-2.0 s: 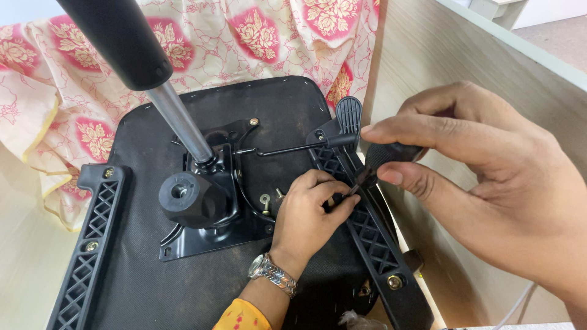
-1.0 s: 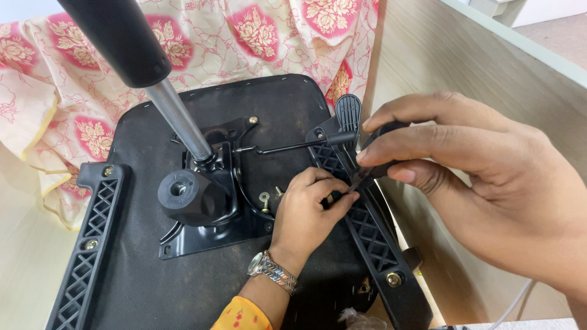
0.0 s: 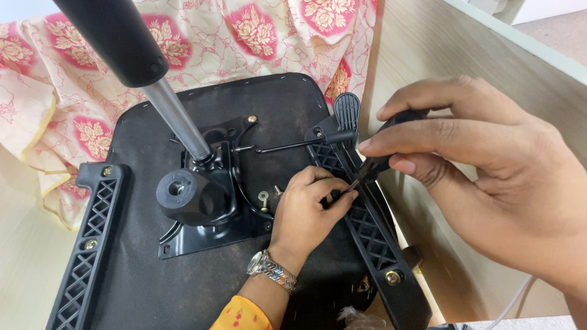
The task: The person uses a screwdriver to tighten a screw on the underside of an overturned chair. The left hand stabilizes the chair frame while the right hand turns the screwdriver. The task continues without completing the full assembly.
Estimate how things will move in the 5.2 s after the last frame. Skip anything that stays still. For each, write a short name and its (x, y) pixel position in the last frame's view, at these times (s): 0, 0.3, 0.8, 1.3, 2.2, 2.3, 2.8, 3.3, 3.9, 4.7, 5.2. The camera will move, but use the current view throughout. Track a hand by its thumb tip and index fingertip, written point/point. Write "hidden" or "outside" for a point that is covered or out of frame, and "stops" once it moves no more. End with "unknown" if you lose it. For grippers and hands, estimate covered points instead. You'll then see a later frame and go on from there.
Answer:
right hand: (403, 158)/(377, 142) (399, 164)/(374, 122) (393, 171)/(374, 152) (391, 171)/(375, 117) (378, 174)/(374, 122) (390, 165)/(384, 117) (377, 186)/(365, 131) (401, 168)/(376, 134) (378, 180)/(369, 137) (393, 163)/(379, 122) (388, 172)/(371, 131)

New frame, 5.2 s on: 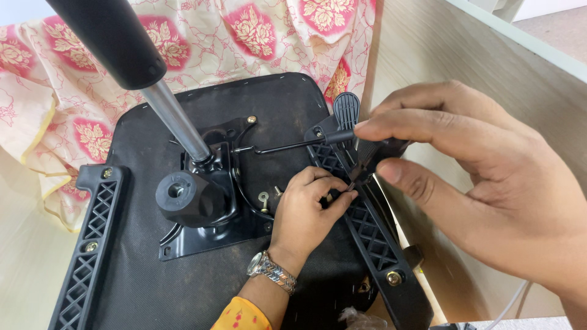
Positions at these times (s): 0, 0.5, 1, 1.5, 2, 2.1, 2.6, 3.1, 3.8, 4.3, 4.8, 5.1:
right hand: (387, 171)/(369, 130) (391, 166)/(378, 132) (407, 161)/(381, 150) (410, 149)/(389, 108) (384, 180)/(369, 135) (380, 178)/(375, 136) (403, 171)/(373, 129) (390, 170)/(380, 133) (397, 173)/(374, 146) (380, 176)/(369, 136) (399, 167)/(375, 119) (394, 172)/(371, 133)

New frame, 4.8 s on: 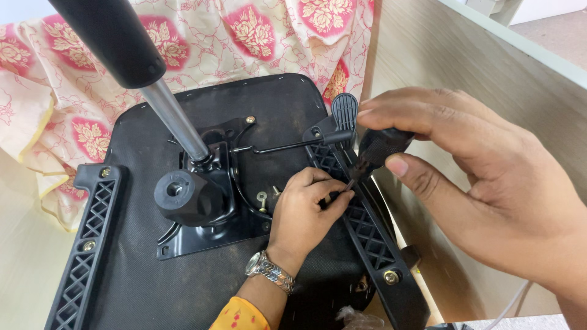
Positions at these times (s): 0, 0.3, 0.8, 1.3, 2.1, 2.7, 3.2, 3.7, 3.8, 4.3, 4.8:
right hand: (398, 168)/(374, 120) (393, 172)/(369, 133) (378, 174)/(376, 125) (410, 173)/(371, 152) (399, 160)/(379, 117) (381, 176)/(370, 130) (396, 175)/(375, 131) (376, 178)/(370, 140) (383, 167)/(378, 124) (376, 177)/(395, 119) (385, 168)/(372, 117)

